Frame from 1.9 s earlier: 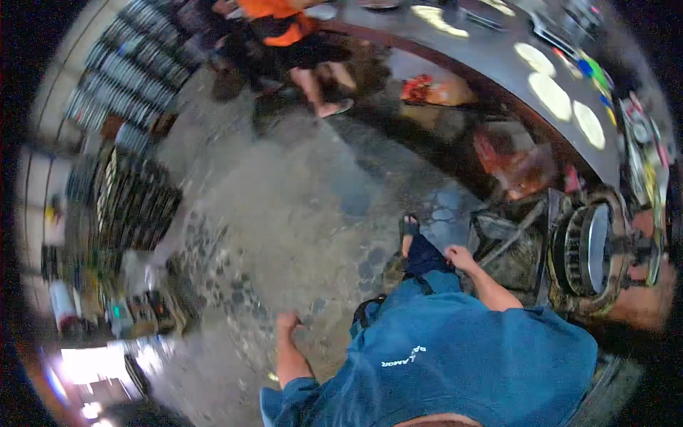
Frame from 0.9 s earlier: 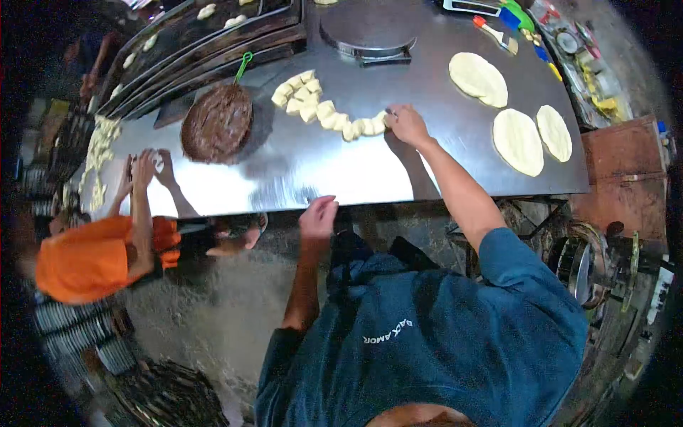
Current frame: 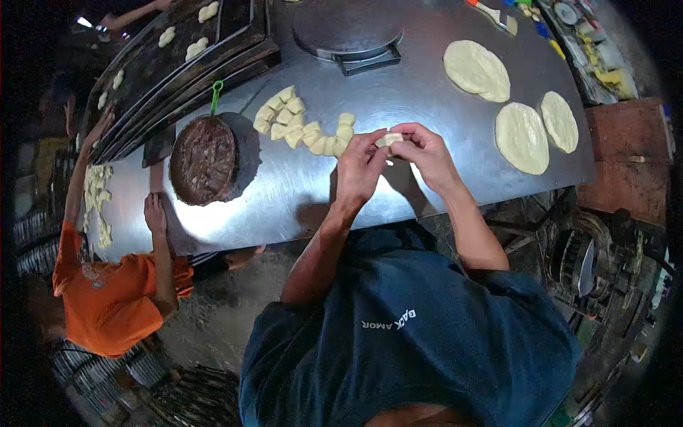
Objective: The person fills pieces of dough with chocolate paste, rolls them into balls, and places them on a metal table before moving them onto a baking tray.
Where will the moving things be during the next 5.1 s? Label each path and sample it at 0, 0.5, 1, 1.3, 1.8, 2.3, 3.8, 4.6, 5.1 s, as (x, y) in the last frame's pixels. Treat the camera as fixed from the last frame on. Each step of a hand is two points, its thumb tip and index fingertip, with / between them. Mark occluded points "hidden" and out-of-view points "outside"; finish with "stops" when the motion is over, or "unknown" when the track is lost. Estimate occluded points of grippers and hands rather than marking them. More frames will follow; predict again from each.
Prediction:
small dough piece: (391, 140) (298, 167) (210, 177) (210, 190) (213, 191) (225, 215) (264, 192) hidden hidden
left hand: (386, 153)/(380, 132) (272, 176)/(276, 165) (225, 231)/(218, 219) (207, 254)/(207, 247) (204, 252)/(206, 245) (214, 236)/(214, 223) (256, 195)/(263, 181) (356, 119)/(351, 109) (295, 145)/(290, 143)
right hand: (397, 143)/(392, 135) (288, 167)/(287, 156) (204, 187)/(192, 178) (200, 191)/(189, 192) (204, 193)/(197, 193) (209, 220)/(196, 215) (255, 193)/(257, 187) (416, 169)/(416, 166) (404, 151)/(403, 149)

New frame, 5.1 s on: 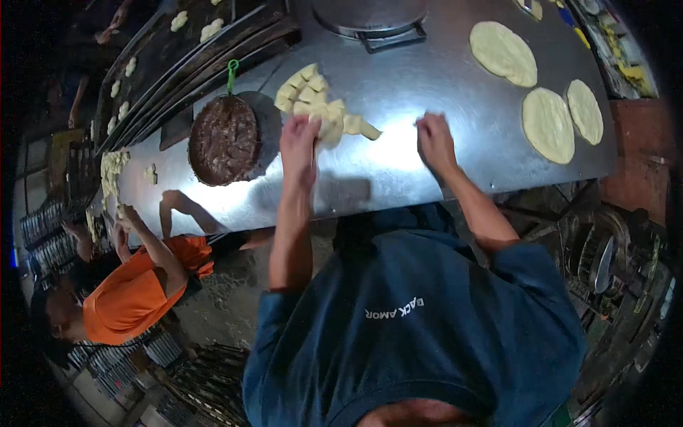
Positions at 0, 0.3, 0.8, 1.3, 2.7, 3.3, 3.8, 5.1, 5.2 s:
small dough piece: hidden (371, 147) (304, 153) stops
small dough piece: hidden (277, 199) (276, 204) (259, 220) (238, 144) (240, 156) (260, 171) (426, 152) (426, 153)
small dough piece: hidden (309, 162) (293, 193) (285, 195) (317, 190) stops
small dough piece: hidden (293, 187) (283, 200) (267, 215) (287, 194) stops
left hand: (316, 123)/(311, 121) (273, 197)/(267, 193) (270, 205)/(265, 199) (250, 222)/(250, 216) (251, 200)/(247, 192) (230, 190)/(234, 184) (244, 187)/(245, 179) (311, 153)/(306, 140) (302, 161)/(295, 147)
right hand: (428, 130)/(426, 128) (368, 150)/(368, 138) (304, 191)/(295, 188) (300, 198)/(289, 189) (239, 152)/(218, 138) (234, 159)/(223, 160) (246, 171)/(234, 169) (428, 172)/(427, 157) (432, 170)/(428, 162)

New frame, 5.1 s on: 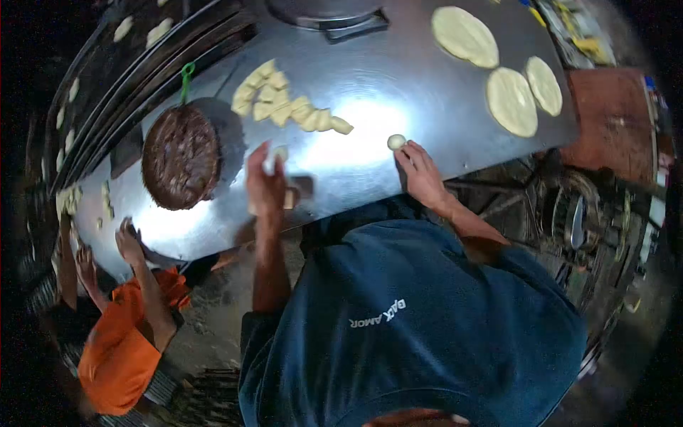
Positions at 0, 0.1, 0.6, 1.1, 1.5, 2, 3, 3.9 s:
small dough piece: (396, 142) (397, 143) (386, 141) (375, 139) (366, 138) (279, 154) stops
small dough piece: (290, 199) (290, 199) (290, 199) (290, 199) (293, 210) (288, 175) (189, 179) (217, 202)
left hand: (280, 159)/(272, 145) (270, 169)/(261, 155) (270, 162)/(262, 151) (272, 180)/(252, 166) (292, 212)/(285, 207) (284, 184)/(279, 171) (232, 252)/(225, 244) (215, 221)/(216, 208)
right hand: (403, 162)/(400, 148) (408, 160)/(404, 152) (391, 138)/(389, 135) (404, 127)/(405, 125) (363, 150)/(362, 130) (289, 184)/(282, 167) (194, 176)/(176, 180) (214, 203)/(197, 203)

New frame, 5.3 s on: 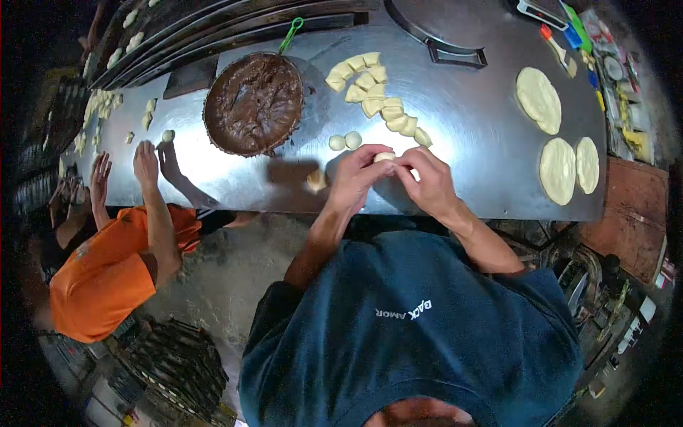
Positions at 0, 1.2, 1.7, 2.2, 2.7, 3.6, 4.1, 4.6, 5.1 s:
small dough piece: (384, 158) hidden (381, 122) (331, 128) stops
small dough piece: (317, 180) (291, 204) (300, 204) (357, 163) (370, 156) (266, 135) (307, 160) (376, 167) (426, 174)
left hand: (388, 162)/(390, 150) (297, 201)/(289, 195) (292, 203)/(292, 195) (353, 168)/(351, 157) (369, 172)/(364, 153) (254, 218)/(252, 210) (296, 174)/(300, 164) (369, 173)/(365, 160) (424, 180)/(425, 166)
right hand: (397, 168)/(398, 161) (488, 145)/(488, 142) (382, 128)/(387, 107) (360, 169)/(356, 153) (383, 151)/(374, 132) (269, 130)/(253, 131) (311, 158)/(286, 151) (393, 179)/(387, 161) (438, 178)/(441, 174)

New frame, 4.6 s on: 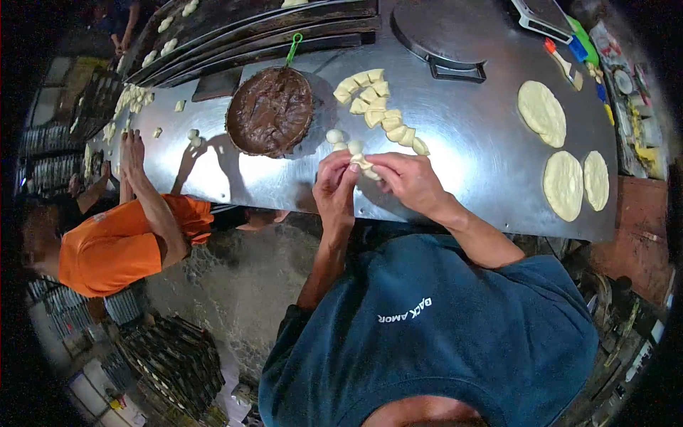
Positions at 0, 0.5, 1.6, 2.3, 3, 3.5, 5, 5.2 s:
small dough piece: (339, 148) (339, 148) (339, 148) (339, 148) (370, 159) hidden hidden hidden
small dough piece: (355, 147) (355, 147) (355, 147) (355, 147) (383, 160) hidden hidden hidden
small dough piece: (335, 137) (335, 137) (335, 137) (335, 137) (370, 150) hidden hidden hidden
small dough piece: (363, 164) (416, 177) hidden (419, 146) (382, 149) hidden hidden hidden
small dough piece: (420, 147) (420, 147) (353, 180) (345, 182) (346, 182) (347, 182) (250, 204) (273, 157)
left hand: (353, 168)/(351, 157) (413, 183)/(415, 170) (350, 180)/(345, 173) (330, 141)/(326, 127) (371, 164)/(366, 126) (339, 183)/(333, 169) (253, 206)/(256, 201) (276, 165)/(276, 157)
right hand: (375, 174)/(371, 158) (426, 181)/(428, 177) (461, 159)/(462, 157) (416, 149)/(426, 128) (379, 167)/(380, 129) (375, 176)/(373, 147) (215, 34)/(222, 24) (259, 131)/(255, 120)

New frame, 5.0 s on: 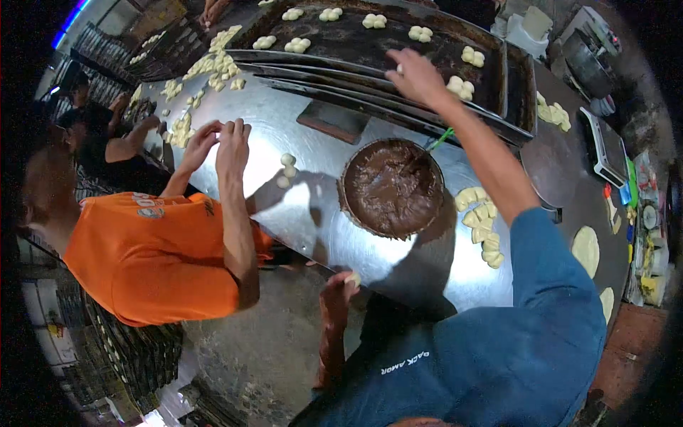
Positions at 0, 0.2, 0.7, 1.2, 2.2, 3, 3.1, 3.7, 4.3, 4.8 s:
small dough piece: (352, 280) (407, 251) (510, 287) (401, 216) (457, 272) (510, 298) (522, 296) (522, 302) (521, 308) hidden
small dough piece: (495, 259) (495, 259) (495, 259) (495, 259) (495, 259) (495, 259) (495, 259) (457, 269) (410, 279) (451, 270)
left hand: (352, 281)/(353, 275) (403, 257)/(402, 248) (494, 285)/(499, 276) (409, 294)/(406, 279) (437, 275)/(437, 266) (503, 297)/(504, 288) (498, 279)/(499, 269) (503, 306)/(504, 300) (424, 283)/(418, 268) (451, 277)/(451, 267)
right hand: (390, 80)/(395, 70) (419, 229)/(412, 211) (517, 287)/(514, 272) (409, 219)/(396, 202) (467, 275)/(459, 255) (513, 303)/(516, 301) (516, 305)/(519, 301) (525, 287)/(527, 285) (513, 305)/(517, 298) (464, 276)/(463, 265)

